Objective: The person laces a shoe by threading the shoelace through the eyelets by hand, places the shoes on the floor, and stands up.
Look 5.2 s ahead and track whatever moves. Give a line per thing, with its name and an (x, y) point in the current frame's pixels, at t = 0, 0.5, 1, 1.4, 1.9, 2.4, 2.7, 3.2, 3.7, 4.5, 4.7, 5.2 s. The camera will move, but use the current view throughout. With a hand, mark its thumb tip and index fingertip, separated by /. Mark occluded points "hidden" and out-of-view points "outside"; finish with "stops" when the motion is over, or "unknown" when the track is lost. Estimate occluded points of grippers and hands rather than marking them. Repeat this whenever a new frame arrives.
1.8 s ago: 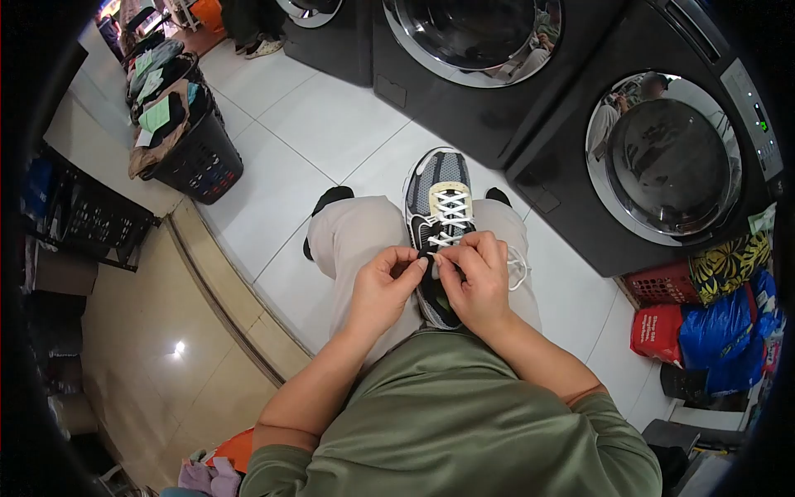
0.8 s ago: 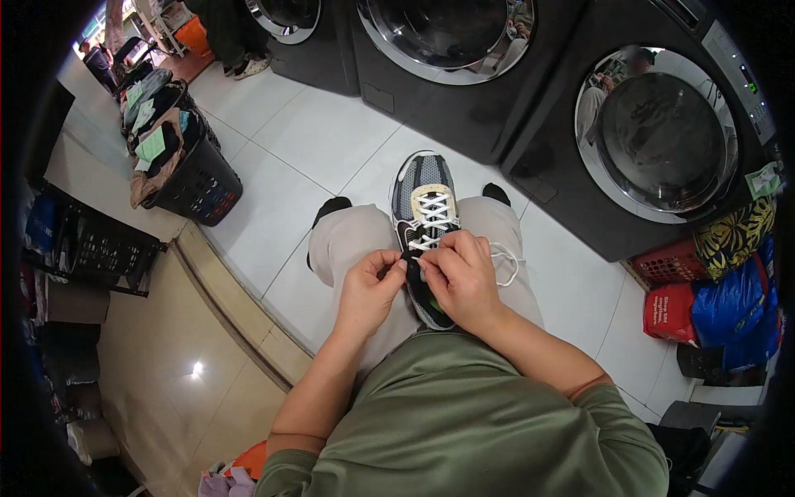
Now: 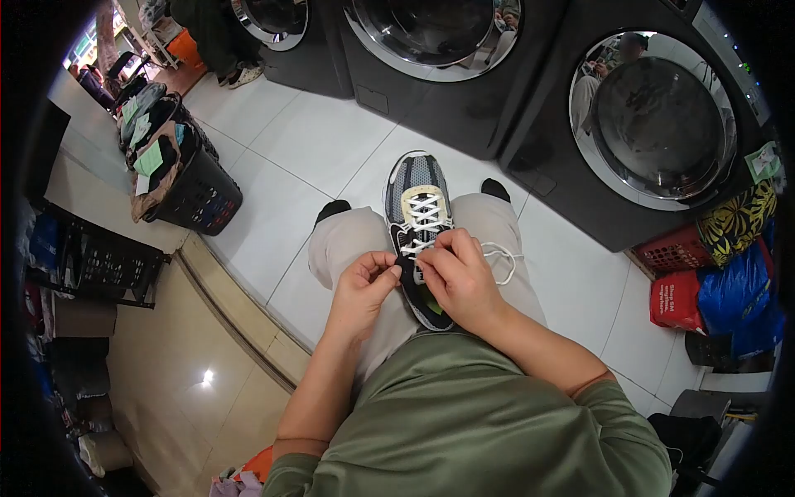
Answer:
gray and black sneaker: (420, 236) (421, 235) (417, 234) (417, 233) (408, 241) (401, 244) (401, 244) (405, 243) (401, 243) (405, 242) (417, 241) (422, 239)
left hand: (396, 267)/(399, 262) (397, 272)/(397, 266) (395, 272)/(398, 265) (396, 272)/(396, 263) (406, 287)/(400, 278) (404, 297)/(398, 278) (404, 292)/(394, 278) (395, 277)/(392, 266) (397, 287)/(392, 279) (379, 271)/(377, 269) (317, 277)/(315, 274) (204, 296)/(209, 294)
right hand: (424, 270)/(425, 260) (419, 276)/(423, 266) (414, 271)/(414, 265) (413, 268)/(413, 263) (420, 269)/(417, 261) (429, 266)/(419, 262) (424, 272)/(415, 265) (415, 266)/(409, 259) (412, 267)/(410, 262) (422, 281)/(417, 239) (441, 287)/(454, 226) (454, 286)/(463, 229)

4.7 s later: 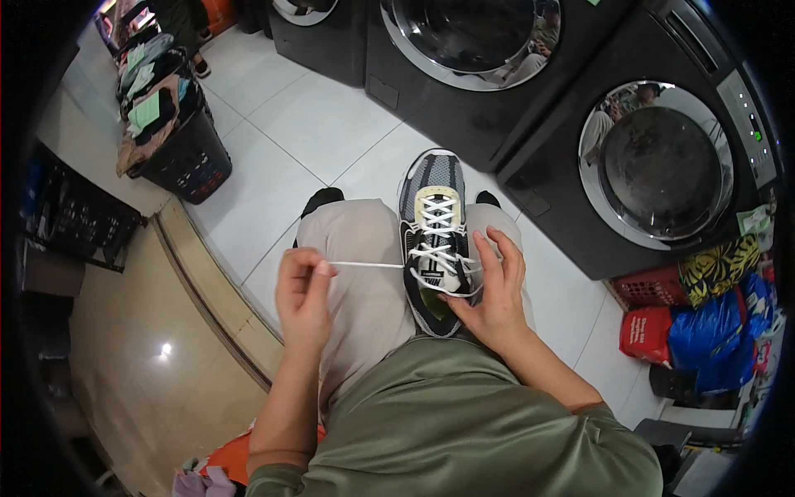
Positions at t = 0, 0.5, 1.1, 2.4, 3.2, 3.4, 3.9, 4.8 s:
left hand: (325, 265)/(323, 263) (190, 270)/(195, 268) (415, 274)/(406, 261) (408, 262)/(407, 277) (413, 266)/(407, 270) (409, 268)/(407, 270) (433, 276)/(422, 257) (414, 258)/(402, 255)
right hand: (449, 292)/(479, 233) (462, 293)/(483, 237) (473, 285)/(484, 269) (442, 290)/(442, 267) (492, 272)/(497, 272) (489, 278)/(493, 275) (460, 289)/(481, 249) (485, 264)/(484, 252)

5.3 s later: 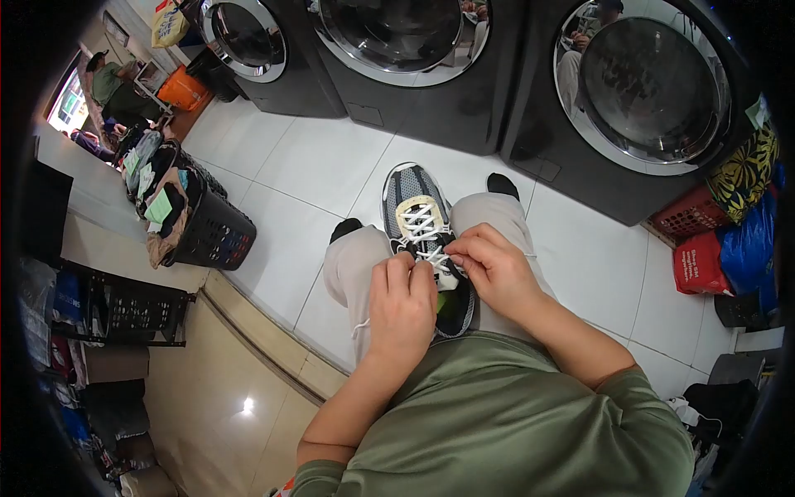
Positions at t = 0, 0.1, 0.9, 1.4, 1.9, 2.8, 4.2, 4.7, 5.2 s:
left hand: (429, 278)/(427, 270) (430, 277)/(429, 270) (407, 278)/(403, 277) (408, 283)/(410, 287) (405, 278)/(409, 285) (409, 279)/(402, 277) (413, 284)/(411, 292) (406, 295)/(403, 292) (416, 284)/(413, 292)
right hand: (460, 257)/(452, 250) (459, 257)/(452, 251) (450, 288)/(443, 270) (437, 287)/(436, 275) (435, 288)/(431, 276) (444, 290)/(441, 270) (453, 282)/(459, 252) (460, 281)/(468, 267) (448, 289)/(443, 271)

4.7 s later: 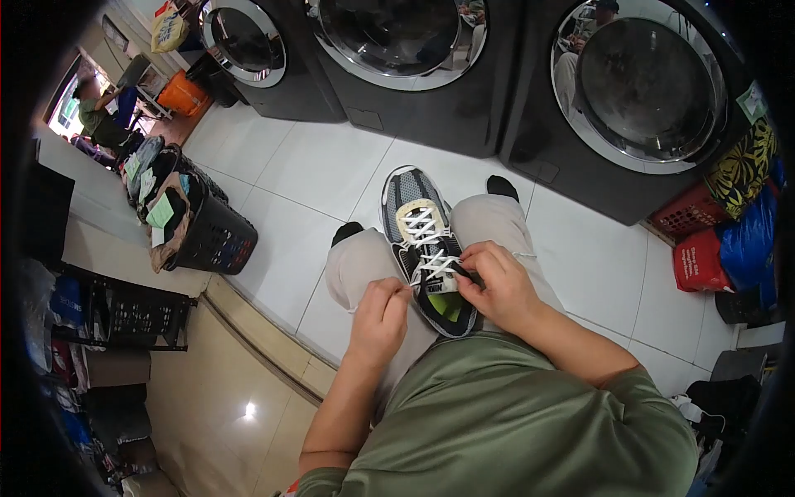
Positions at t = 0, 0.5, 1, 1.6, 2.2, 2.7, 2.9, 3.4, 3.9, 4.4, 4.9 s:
left hand: (408, 296)/(406, 293) (418, 285)/(415, 292) (419, 282)/(415, 287) (431, 275)/(431, 265) (452, 275)/(446, 265) (442, 281)/(444, 271) (446, 272)/(439, 269) (424, 275)/(428, 261) (430, 271)/(429, 266) (433, 266)/(431, 267) (405, 284)/(401, 286)
right hand: (462, 282)/(469, 267) (449, 289)/(444, 272) (477, 268)/(481, 265) (478, 280)/(472, 269) (470, 270)/(471, 268) (470, 272)/(470, 265) (467, 273)/(469, 270) (468, 269)/(468, 264) (470, 273)/(474, 266) (467, 274)/(467, 272) (468, 276)/(469, 274)

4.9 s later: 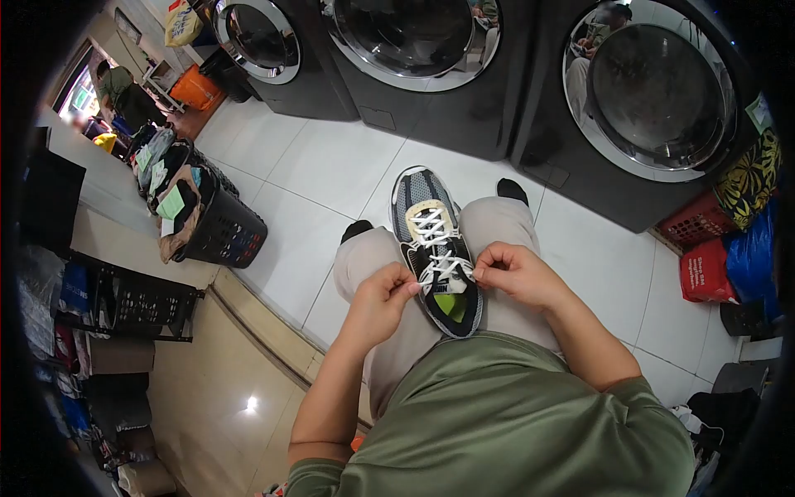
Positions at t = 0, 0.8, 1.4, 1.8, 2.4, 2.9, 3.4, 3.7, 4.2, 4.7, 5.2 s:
white shoelace: (440, 253) (438, 251) (436, 251) (436, 252) (444, 299) (470, 326) (436, 231) (433, 246) (446, 263) stops
left hand: (413, 282)/(409, 284) (431, 294)/(412, 259) (428, 299)/(416, 274) (427, 302)/(417, 285) (441, 373)/(454, 367) (440, 282)/(476, 261) (412, 238)/(420, 248) (432, 264)/(424, 263) (449, 281)/(445, 277) (387, 271)/(384, 276) (456, 320)/(451, 314)
right hand: (475, 277)/(476, 275) (471, 289)/(471, 254) (462, 296)/(454, 283) (460, 295)/(464, 275) (477, 397)/(462, 388) (505, 413)/(496, 403) (499, 161)/(506, 134) (438, 287)/(435, 272) (461, 305)/(466, 295) (517, 264)/(513, 266) (458, 279)/(441, 277)

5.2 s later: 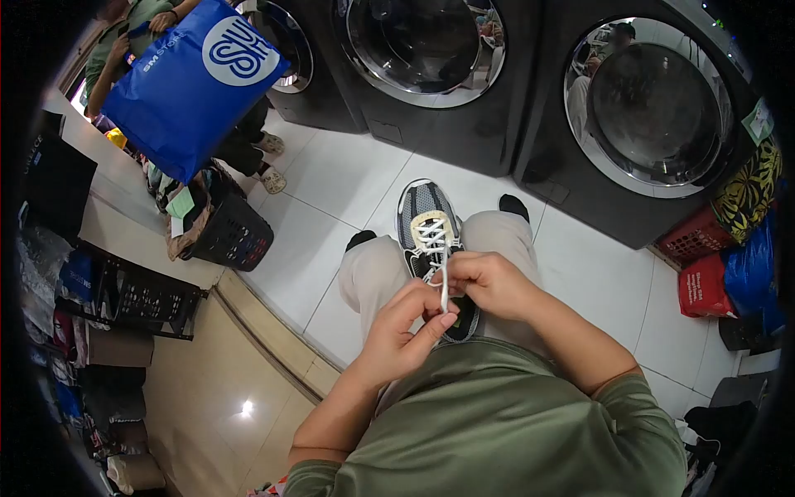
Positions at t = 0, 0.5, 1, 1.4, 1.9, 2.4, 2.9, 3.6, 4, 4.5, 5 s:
gray and black sneaker: (436, 257) (442, 257) (437, 257) (436, 258) (441, 256) (444, 258) (433, 264) (442, 261) (485, 248) (357, 245) (344, 232)
white shoelace: (442, 267) (447, 261) (435, 270) (439, 265) (445, 271) (452, 271) (448, 278) (446, 268) (502, 235) (362, 224) (340, 219)
left hand: (452, 321)/(448, 315) (443, 249)/(444, 247) (442, 291)/(437, 285) (443, 293)/(440, 289) (440, 294)/(441, 292) (448, 295)/(444, 292) (429, 277)/(432, 278) (416, 260)/(415, 254) (426, 278)/(424, 264) (322, 246)/(379, 231) (296, 243)/(329, 215)
right hand: (455, 284)/(440, 282) (452, 283)/(447, 277) (453, 299)/(442, 269) (458, 297)/(449, 282) (454, 309)/(452, 297) (481, 297)/(469, 282) (493, 304)/(498, 295) (472, 293)/(477, 246) (520, 272)/(512, 240) (384, 284)/(382, 230) (455, 224)/(451, 212)

